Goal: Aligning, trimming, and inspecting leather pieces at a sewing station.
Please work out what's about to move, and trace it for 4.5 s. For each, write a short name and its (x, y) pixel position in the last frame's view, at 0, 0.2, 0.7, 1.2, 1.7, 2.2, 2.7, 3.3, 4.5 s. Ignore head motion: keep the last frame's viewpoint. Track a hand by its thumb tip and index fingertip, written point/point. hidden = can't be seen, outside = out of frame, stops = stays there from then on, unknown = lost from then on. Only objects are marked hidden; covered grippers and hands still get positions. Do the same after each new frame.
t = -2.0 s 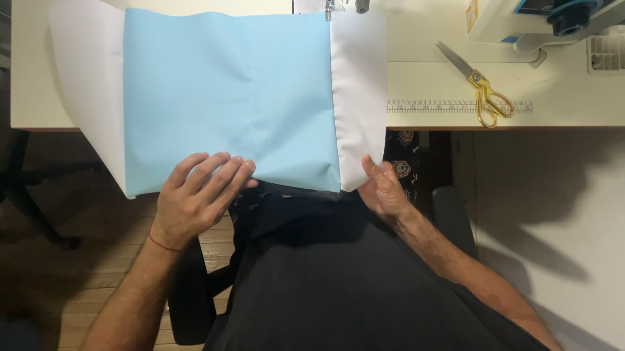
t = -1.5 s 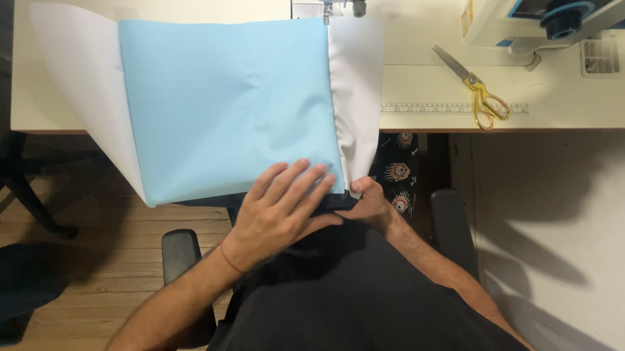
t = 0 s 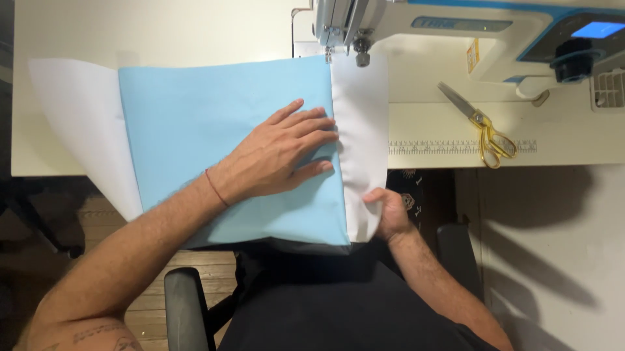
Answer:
light blue, white and black sewn leather piece: (232, 151) (233, 145) (237, 136) (238, 147) (254, 144) (249, 144) (217, 139) (223, 144) (220, 136)
left hand: (332, 165)/(336, 138) (330, 167)/(335, 143) (383, 121)/(339, 133) (322, 90)/(294, 102) (357, 108)/(326, 112) (342, 122)/(343, 95) (324, 147)/(331, 98) (330, 107)/(321, 74) (335, 106)/(318, 60)
right hand: (361, 190)/(343, 169) (363, 186)/(341, 172) (372, 149)/(347, 141) (313, 190)/(298, 133) (363, 204)/(328, 147) (374, 112)/(390, 104) (331, 124)/(357, 85) (335, 123)/(356, 87) (335, 98)/(347, 64)

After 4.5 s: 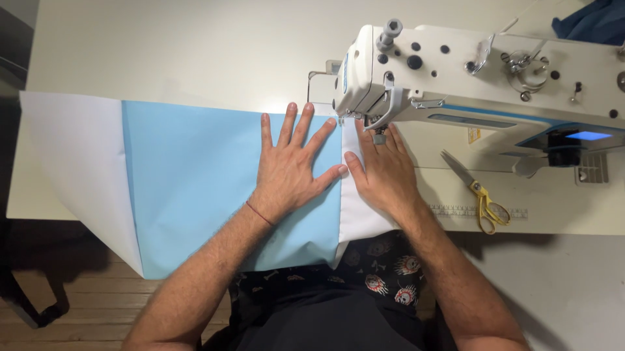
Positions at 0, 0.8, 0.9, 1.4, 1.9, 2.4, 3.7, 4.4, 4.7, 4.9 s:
light blue, white and black sewn leather piece: (234, 187) (234, 182) (235, 181) (234, 183) (233, 184) (235, 182) (234, 185) (236, 178) stops
left hand: (348, 167)/(333, 121) (346, 169)/(334, 119) (346, 169)/(335, 119) (347, 171)/(334, 119) (347, 171)/(330, 112) (348, 169)/(330, 110) (346, 173)/(330, 114) (347, 167)/(329, 108) (347, 165)/(330, 105) (349, 160)/(330, 100)
right hand: (346, 156)/(359, 124) (344, 155)/(359, 125) (345, 156)/(361, 125) (362, 155)/(371, 125) (477, 178)/(503, 162) (476, 179)/(500, 166) (456, 169)/(482, 167) (349, 191)/(377, 146) (348, 190)/(377, 145) (348, 185)/(378, 141)

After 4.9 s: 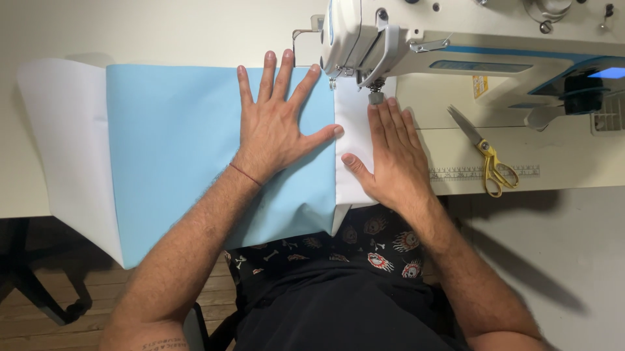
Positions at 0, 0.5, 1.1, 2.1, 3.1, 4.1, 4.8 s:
light blue, white and black sewn leather piece: (223, 156) (224, 151) (225, 143) (230, 133) (233, 151) (241, 146) (245, 157)
left hand: (342, 130)/(317, 64) (342, 123)/(317, 57) (341, 110)/(316, 46) (330, 134)/(302, 68) (135, 233)/(131, 237) (179, 237)/(141, 236) (335, 227)/(356, 194)
right hand: (343, 157)/(373, 107) (343, 150)/(373, 100) (342, 139)/(372, 90) (357, 127)/(379, 87) (372, 211)/(373, 223) (354, 214)/(355, 215) (389, 214)/(388, 188)

